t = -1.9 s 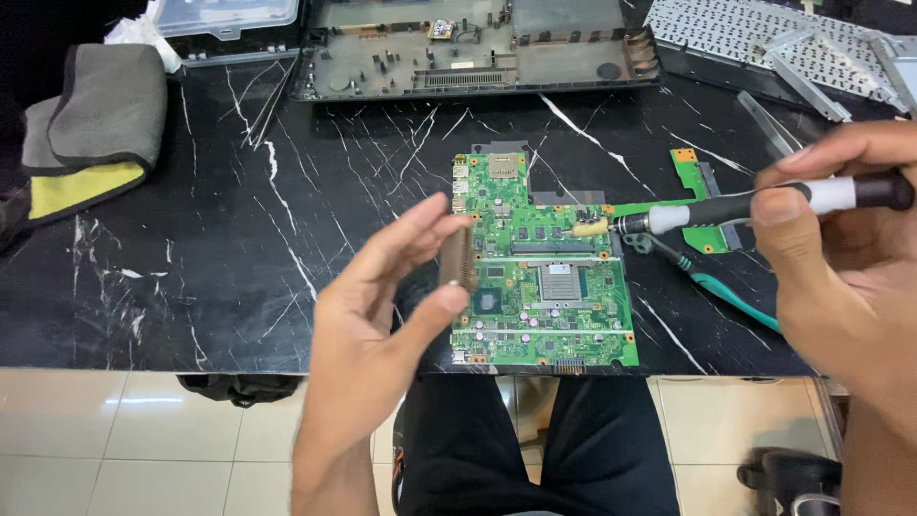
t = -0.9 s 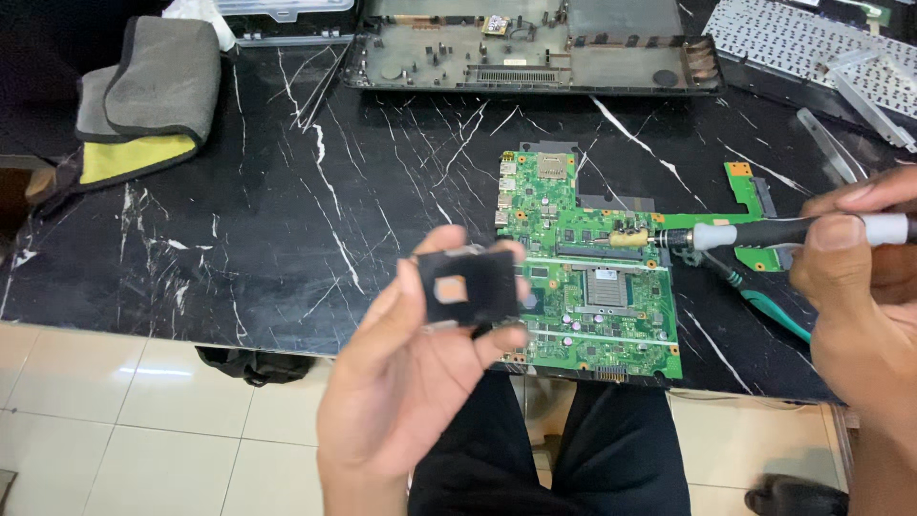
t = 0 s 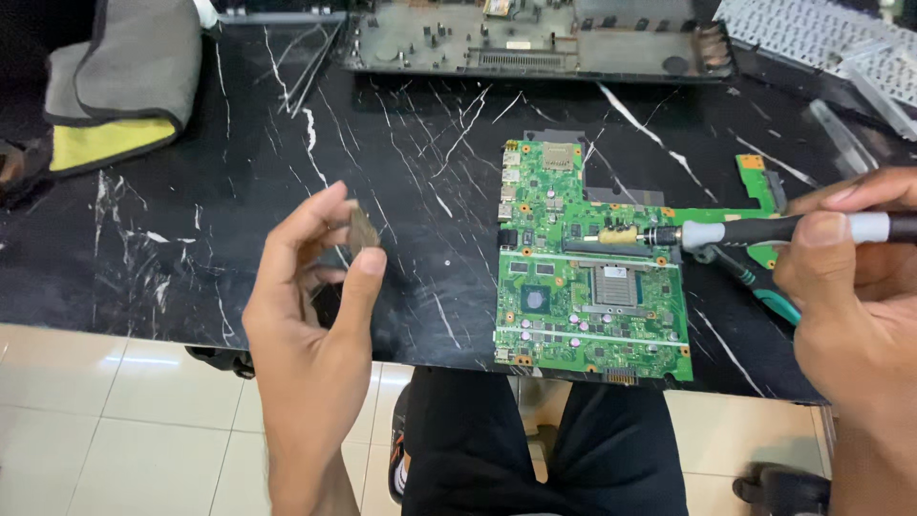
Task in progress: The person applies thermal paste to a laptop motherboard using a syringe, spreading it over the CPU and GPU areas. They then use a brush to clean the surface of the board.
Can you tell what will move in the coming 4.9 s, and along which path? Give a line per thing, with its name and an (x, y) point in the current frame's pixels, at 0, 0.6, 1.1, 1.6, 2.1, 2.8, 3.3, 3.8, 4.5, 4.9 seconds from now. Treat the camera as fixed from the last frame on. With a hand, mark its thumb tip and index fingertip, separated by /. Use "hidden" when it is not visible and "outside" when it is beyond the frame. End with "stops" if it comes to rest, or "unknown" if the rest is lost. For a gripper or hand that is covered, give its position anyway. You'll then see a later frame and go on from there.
black and grey precision screwdriver: (757, 231) (762, 248) (749, 249) (732, 251) (703, 264) (691, 257) (753, 256) (775, 261) (765, 262) (762, 265)
small black heatsink plate with copper square: (361, 236) (405, 225) stops
left hand: (369, 253)/(346, 195) (415, 239)/(395, 223) (413, 241)/(388, 206) (406, 256)/(362, 193) (491, 278)/(492, 257) (430, 275)/(434, 267) (508, 290)/(498, 261) (594, 364)/(551, 318) (582, 355)/(536, 298) (588, 358)/(546, 311)
right hand: (813, 205)/(835, 205) (821, 296)/(830, 325) unknown

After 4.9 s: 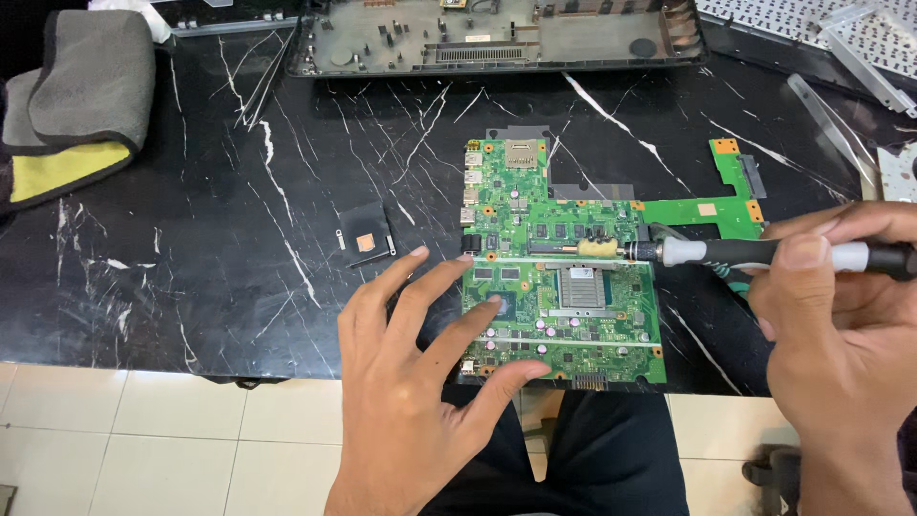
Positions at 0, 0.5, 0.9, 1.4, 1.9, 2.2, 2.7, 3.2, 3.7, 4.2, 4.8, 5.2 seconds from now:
black and grey precision screwdriver: (728, 252) (730, 251) (728, 250) (713, 248) (685, 225) (678, 228) (669, 224) (653, 220) (575, 196) (606, 173) (651, 192) (816, 228)
left hand: (544, 363)/(501, 315) (376, 309)/(372, 306) (307, 291)/(322, 303) (500, 335)/(461, 271) (594, 369)/(512, 220) (578, 346)/(505, 224) (576, 338)/(522, 216) (579, 344)/(521, 225) (584, 343)/(517, 213) (579, 344)/(538, 245) stops
right hand: (807, 235)/(824, 243) (807, 234)/(829, 242) (803, 229)/(818, 243) (773, 221)/(812, 219) (707, 201)/(739, 187) (695, 207)/(726, 190) (678, 206)/(710, 187) (641, 214)/(659, 183) (553, 185)/(530, 166) (587, 186)/(610, 131) (618, 192)/(635, 145) (787, 202)/(849, 175)

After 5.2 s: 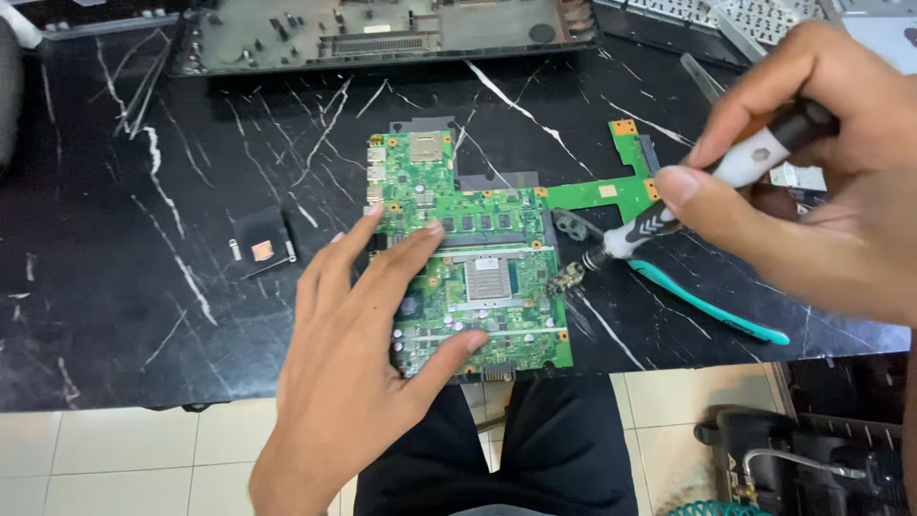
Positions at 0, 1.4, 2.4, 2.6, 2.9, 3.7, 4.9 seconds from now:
black and grey precision screwdriver: (688, 201) (654, 182) (583, 207) (556, 182) (575, 190) (582, 186) (585, 198)
right hand: (662, 177)/(711, 147) (632, 163)/(681, 144) (511, 221)/(540, 168) (569, 203)/(527, 150) (599, 200)/(560, 154) (570, 199)/(568, 159) (647, 226)/(579, 169)

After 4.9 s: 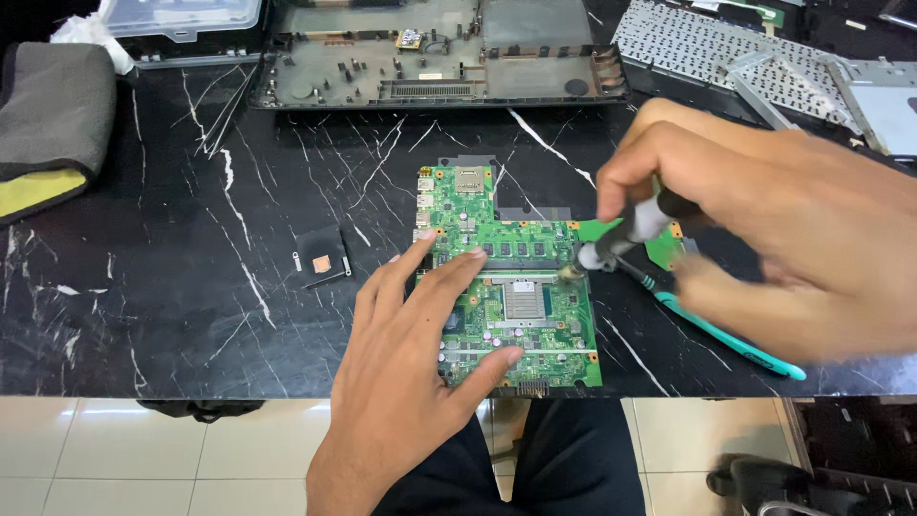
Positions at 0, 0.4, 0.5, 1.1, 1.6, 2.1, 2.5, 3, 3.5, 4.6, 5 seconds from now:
black and grey precision screwdriver: (625, 235) (649, 233) (651, 234) (635, 252) (517, 260) (582, 241) (623, 295) (615, 291) (609, 287) (565, 278) (557, 272)
left hand: (519, 350)/(484, 260) (517, 351)/(482, 263) (517, 350)/(482, 263) (465, 308)/(464, 290) (355, 295)/(366, 294) (378, 319)/(385, 326) (429, 330)/(428, 304) (519, 375)/(495, 323) (508, 364)/(497, 326) (506, 368)/(490, 327) (505, 369)/(489, 333)
right hand: (680, 262)/(620, 210) (692, 270)/(654, 198) (654, 263)/(656, 197) (682, 219)/(710, 210) (546, 243)/(571, 226) (611, 216)/(641, 209) (631, 271)/(664, 255) (617, 266)/(652, 259) (607, 263)/(641, 252) (560, 279)/(577, 237) (553, 287)/(563, 237)

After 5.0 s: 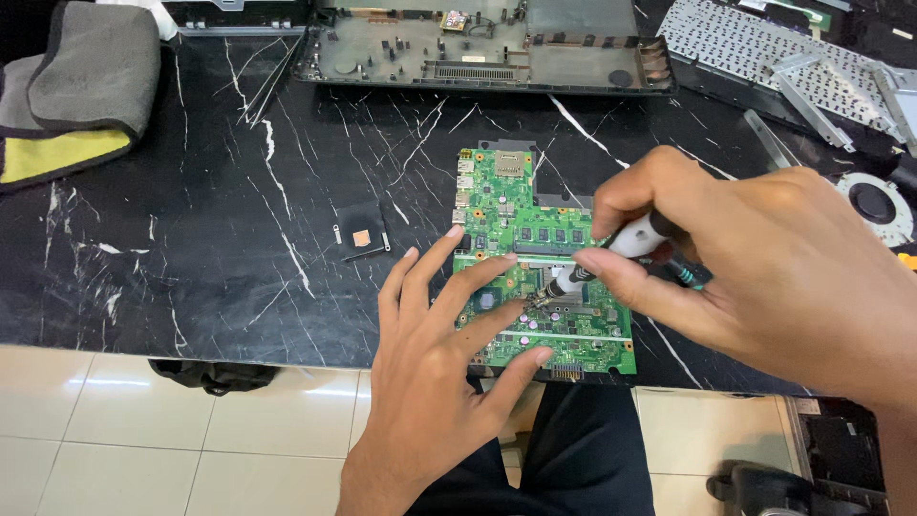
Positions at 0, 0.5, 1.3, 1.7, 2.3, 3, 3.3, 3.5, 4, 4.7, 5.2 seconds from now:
black and grey precision screwdriver: (605, 257) (594, 258) (585, 259) (596, 253) (607, 248) (594, 274) (582, 258) (576, 257) (582, 249) stops
left hand: (548, 349)/(530, 314) (550, 354)/(525, 312) (551, 354)/(530, 317) (551, 354)/(533, 317) (551, 352)/(533, 308) (550, 352)/(533, 302) (550, 356)/(523, 309) (550, 355)/(526, 306) (550, 353)/(523, 293) stops
right hand: (600, 271)/(613, 222) (577, 270)/(594, 216) (597, 267)/(568, 213) (593, 270)/(606, 225) (599, 262)/(619, 221) (552, 299)/(583, 261) (569, 277)/(561, 252) (577, 262)/(554, 234) (578, 256)/(571, 211) (588, 309)/(572, 232) (595, 292)/(566, 222)

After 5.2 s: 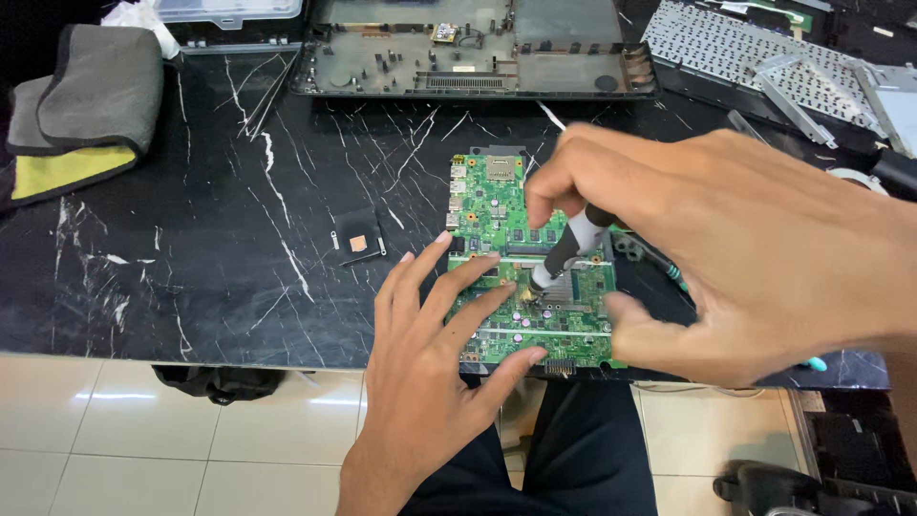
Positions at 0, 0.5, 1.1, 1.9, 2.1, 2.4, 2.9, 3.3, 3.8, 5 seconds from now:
black and grey precision screwdriver: (567, 248) (568, 250) (569, 258) (572, 261) (580, 257) (583, 258) (623, 242) (691, 272) (651, 271) (736, 297)
left hand: (541, 349)/(513, 290) (540, 350)/(513, 287) (540, 349)/(513, 288) (540, 348)/(516, 301) (541, 349)/(519, 301) (541, 349)/(518, 297) (540, 344)/(513, 287) (519, 309)/(515, 291) (438, 298)/(445, 295) (625, 358)/(597, 310)
right hand: (580, 286)/(552, 221) (596, 292)/(546, 220) (580, 297)/(558, 237) (601, 301)/(563, 244) (573, 279)/(572, 231) (579, 272)/(573, 218) (623, 256)/(625, 206) (733, 260)/(767, 238) (702, 257)/(733, 255) (765, 273)/(804, 267)

